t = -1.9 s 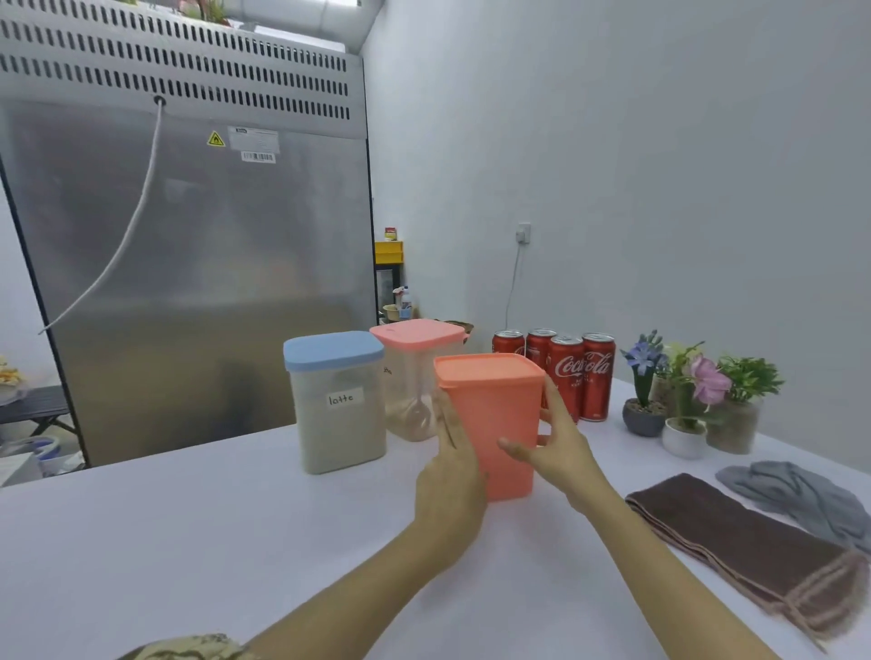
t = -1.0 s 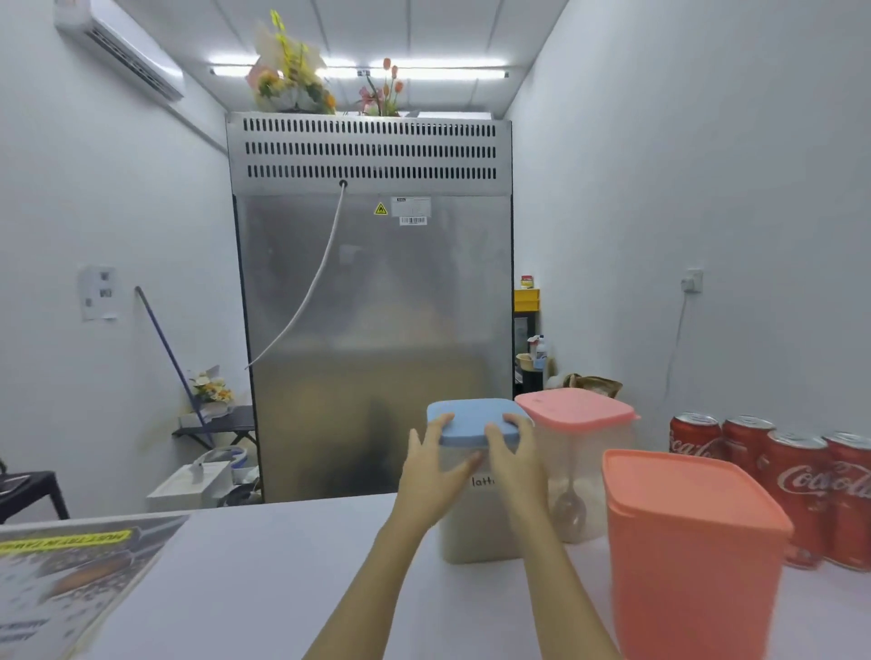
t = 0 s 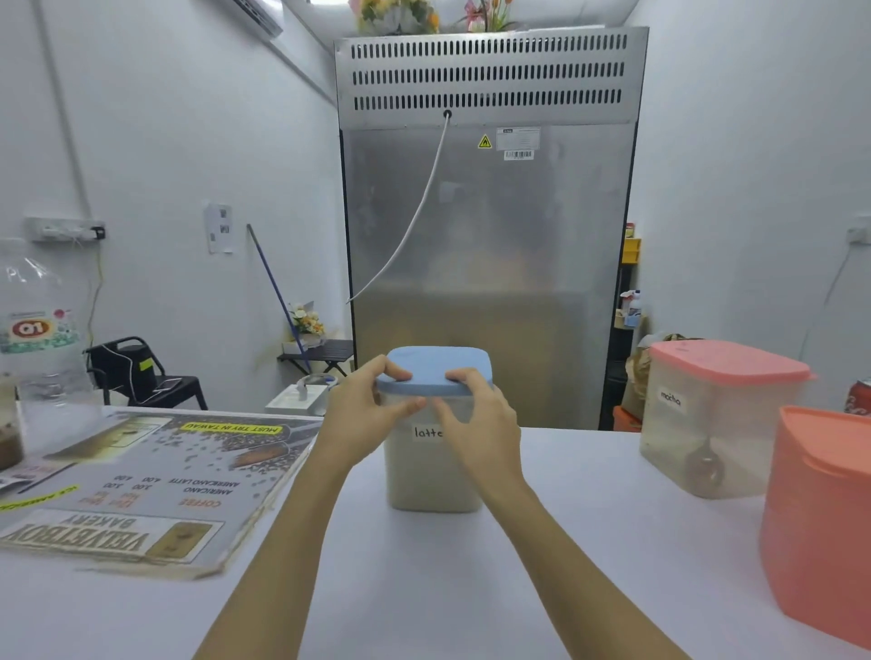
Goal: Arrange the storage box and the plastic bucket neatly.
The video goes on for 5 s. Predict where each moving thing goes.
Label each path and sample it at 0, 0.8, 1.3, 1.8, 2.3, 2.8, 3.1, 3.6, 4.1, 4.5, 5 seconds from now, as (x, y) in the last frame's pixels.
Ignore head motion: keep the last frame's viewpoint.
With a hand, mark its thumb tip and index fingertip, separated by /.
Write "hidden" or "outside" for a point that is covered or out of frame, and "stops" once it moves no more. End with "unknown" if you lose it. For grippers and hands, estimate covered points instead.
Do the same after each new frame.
mocha container with pink lid: (716, 418) (716, 418) (716, 418) (735, 423) (721, 420) (724, 477) (762, 509) (761, 510) (753, 509) (751, 509) (734, 515)
brown cloth: outside outside outside outside outside outside outside outside outside outside (788, 459)
left hand: (427, 399)/(408, 386) (549, 383)/(544, 335) (724, 389)/(722, 353) (675, 346)/(652, 324) (680, 361)/(684, 370) (697, 437)/(687, 438) (741, 466)/(718, 468) (848, 535)/(724, 417) (807, 517)/(697, 421) (793, 535)/(638, 408) (758, 528)/(687, 410)
right hand: (436, 396)/(444, 371) (619, 352)/(656, 301) (824, 467)/(814, 404) (727, 389)/(746, 346) (730, 412)/(767, 368) (742, 429)/(780, 401) (833, 453)/(850, 429) outside outside outside (686, 396)/(670, 369)

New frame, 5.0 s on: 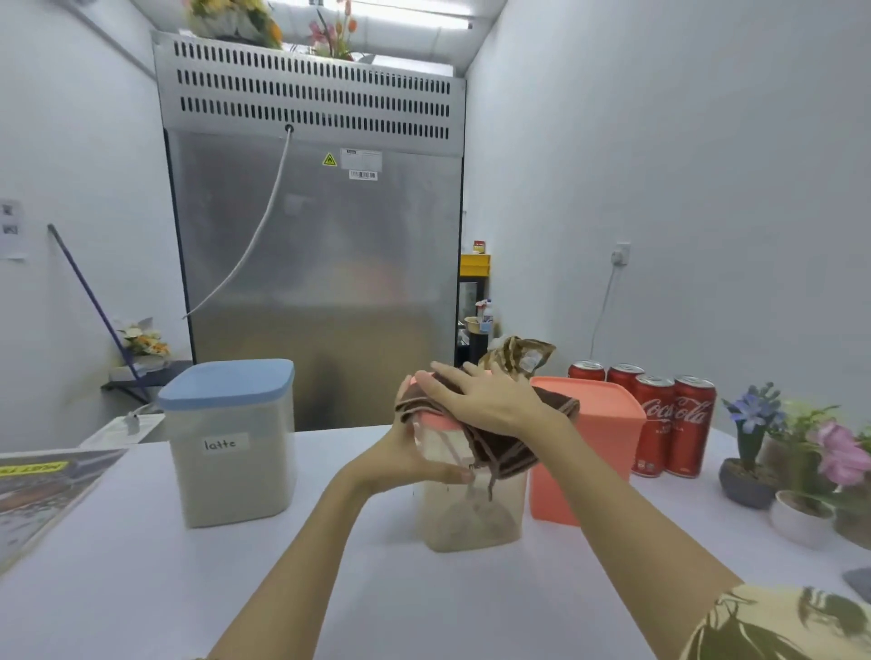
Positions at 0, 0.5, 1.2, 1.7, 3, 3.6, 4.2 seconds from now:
mocha container with pink lid: (470, 469) (468, 466) (468, 469) (469, 471) (449, 473) stops
brown cloth: (497, 422) (468, 419) (497, 420) (482, 417) (544, 438) (497, 436) (518, 574)
left hand: (471, 475)/(442, 394) (471, 475)/(461, 418) (474, 474)/(407, 376) (468, 474)/(436, 405) (452, 491)/(404, 397) stops
right hand: (418, 383)/(427, 364) (425, 426)/(405, 382) (417, 373)/(434, 367) (391, 401)/(391, 394) (551, 348)/(543, 391) (496, 387)/(480, 421) (508, 432)/(517, 408)

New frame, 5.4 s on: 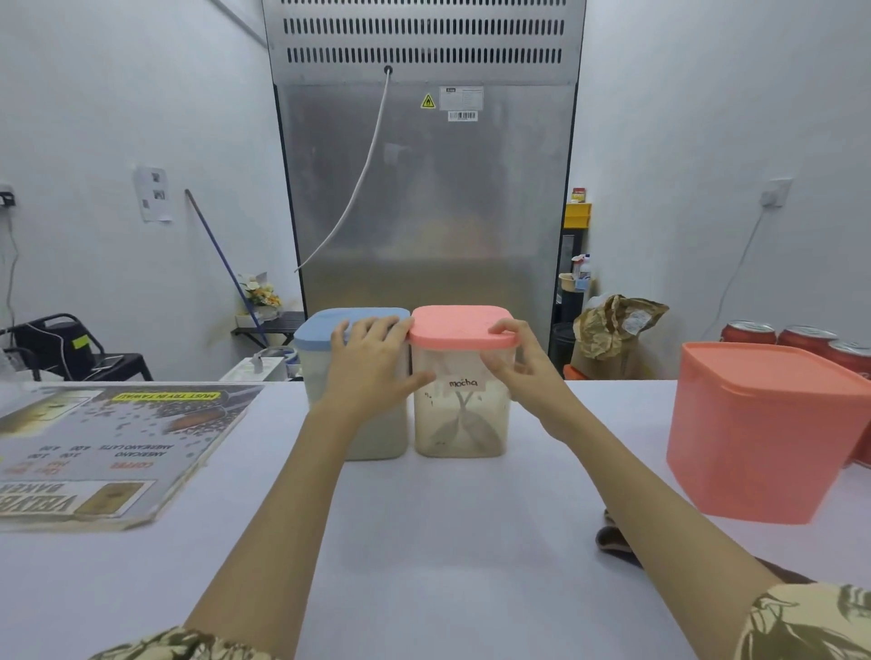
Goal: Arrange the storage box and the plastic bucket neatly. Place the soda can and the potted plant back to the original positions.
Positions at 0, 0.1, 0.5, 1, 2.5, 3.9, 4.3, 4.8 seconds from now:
orange plastic container: (762, 431) (762, 431) (762, 431) (768, 439) (659, 364) (396, 260) stops
brown cloth: (629, 544) (629, 544) (629, 544) (629, 544) (629, 544) (629, 544) (629, 544) (672, 549)
left hand: (436, 365)/(412, 308) (442, 367)/(422, 307) (541, 360)/(519, 306) (810, 471)/(727, 345) (694, 354)/(610, 245) (387, 221)/(282, 162) (517, 361)/(411, 302) (718, 581)/(701, 539)
right hand: (478, 348)/(484, 331) (486, 345)/(492, 334) (605, 335)/(611, 291) (827, 371)/(831, 361) (698, 335)/(758, 264) (418, 251)/(464, 200) (591, 480)/(581, 446) (775, 551)/(734, 557)

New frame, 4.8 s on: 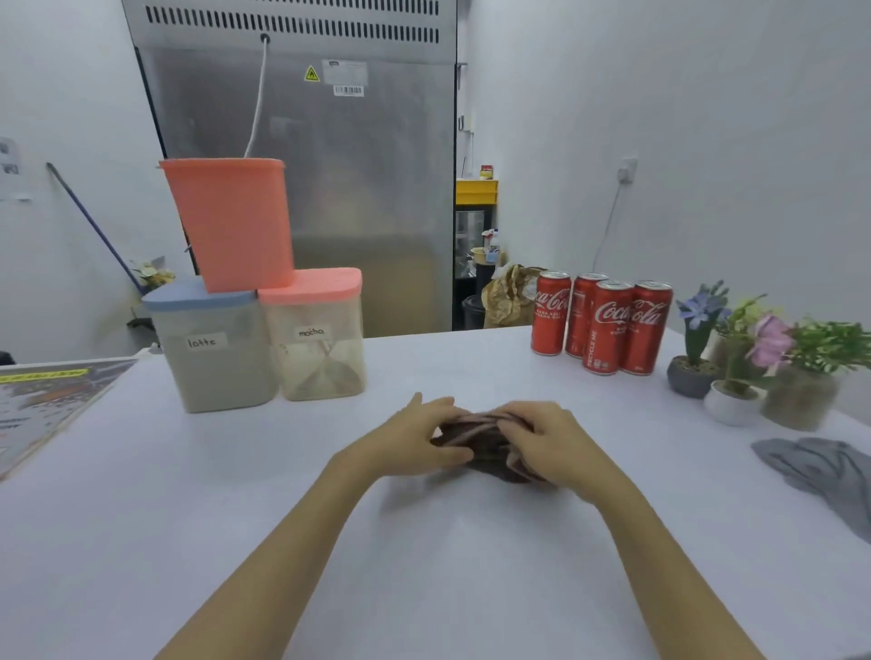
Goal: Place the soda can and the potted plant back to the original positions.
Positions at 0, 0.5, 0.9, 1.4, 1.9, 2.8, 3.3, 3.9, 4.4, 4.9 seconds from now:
brown cloth: (487, 446) (452, 459) (456, 456) (535, 426) (576, 440) (401, 405) (407, 380) (445, 359) (519, 391) (580, 422)
left hand: (471, 444)/(474, 423) (435, 388)/(421, 366) (496, 428)/(434, 421) (563, 414)/(554, 389) (624, 437)/(615, 405) (435, 387)/(422, 370) (433, 360)/(412, 347) (481, 351)/(473, 342) (563, 381)/(564, 364) (627, 407)/(633, 383)
right hand: (505, 418)/(479, 426) (515, 397)/(509, 384) (567, 390)/(551, 388) (631, 407)/(617, 386) (665, 410)/(649, 384) (502, 417)/(500, 422) (506, 428)/(488, 415) (513, 416)/(503, 413) (598, 401)/(579, 399) (655, 401)/(638, 402)

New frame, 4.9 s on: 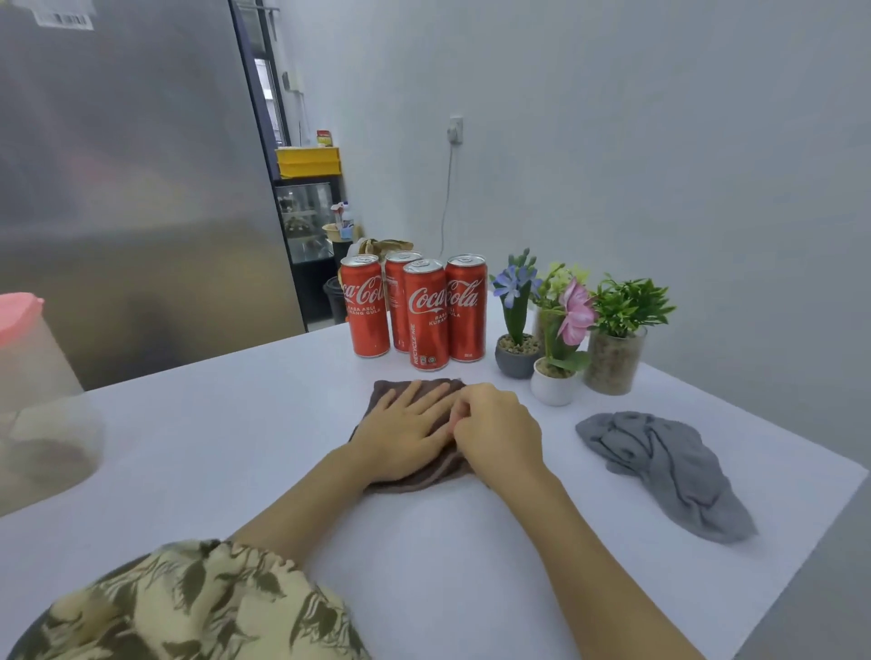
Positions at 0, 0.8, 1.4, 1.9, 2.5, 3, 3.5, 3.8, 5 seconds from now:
brown cloth: (415, 433) (294, 481) (260, 384) (208, 431) (218, 492) (218, 520) (512, 510) (546, 518) (501, 432)
red Coca-Cola can: (365, 306) (365, 306) (365, 306) (365, 306) (365, 306) (365, 306) (365, 306) (365, 306) (298, 283)
red Coca-Cola can: (426, 314) (426, 314) (426, 314) (426, 314) (426, 314) (426, 314) (426, 314) (426, 314) (405, 332)
left hand: (452, 414)/(459, 380) (190, 428)/(186, 412) (159, 439)/(138, 408) (115, 424)/(121, 372) (9, 389)/(24, 333) (105, 379)/(91, 315) (380, 379)/(365, 343) (382, 343)/(355, 299) (327, 260)/(285, 221)
right hand: (474, 409)/(460, 410) (213, 507)/(241, 444) (192, 386)/(233, 355) (139, 452)/(126, 412) (132, 509)/(134, 476) (121, 549)/(135, 500) (456, 524)/(451, 470) (477, 497)/(467, 449) (378, 308)/(396, 251)

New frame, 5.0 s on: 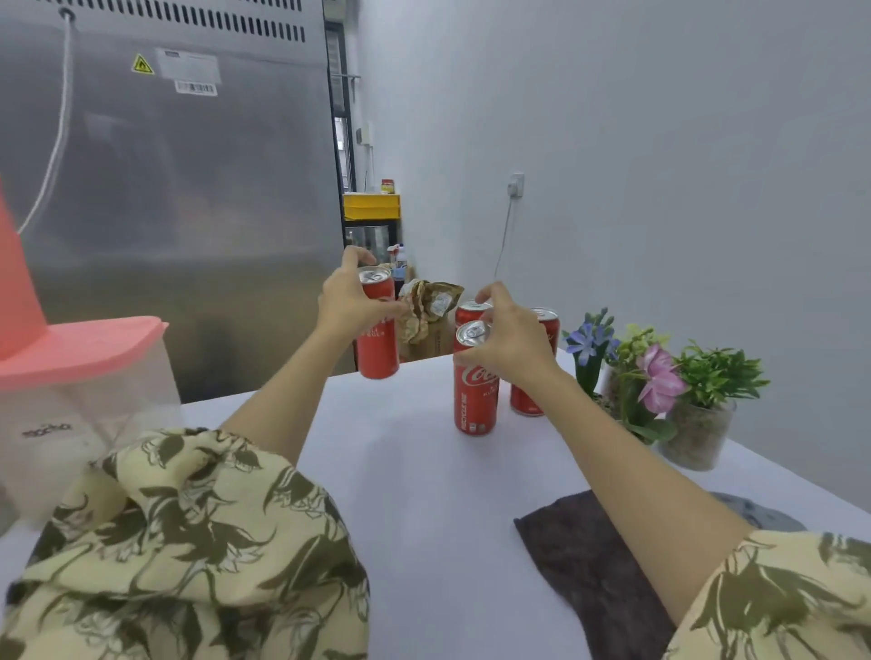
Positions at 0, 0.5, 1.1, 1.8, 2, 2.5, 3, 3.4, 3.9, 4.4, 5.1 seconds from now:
brown cloth: (592, 572) (592, 572) (592, 572) (592, 572) (592, 572) (592, 572) (650, 616) (551, 608) (376, 441) (387, 396) (387, 398)
red Coca-Cola can: (377, 324) (328, 367) (251, 389) (233, 353) (231, 370) stops
red Coca-Cola can: (475, 380) (433, 389) (302, 416) (222, 428) stops
red Coca-Cola can: (471, 314) (471, 314) (471, 314) (471, 314) (471, 314) (471, 314) (471, 314) (471, 314) (471, 314) (471, 314) (461, 354)
left hand: (408, 304)/(373, 267) (356, 338)/(325, 300) (269, 355)/(258, 323) (243, 354)/(240, 322) (254, 330)/(244, 297) (299, 380)/(310, 352) (387, 503)/(390, 475) (498, 533)/(498, 512) (399, 425)/(370, 407) (414, 388)/(394, 369) (418, 387)/(402, 369)
right hand: (454, 355)/(475, 301) (402, 378)/(421, 326) (260, 411)/(285, 339) (191, 456)/(224, 400) (193, 451)/(224, 407) (336, 482)/(355, 436) (570, 559)/(564, 506) (514, 478)/(494, 438) (501, 468)/(482, 434) (461, 329)/(488, 282) (440, 349)/(472, 292)

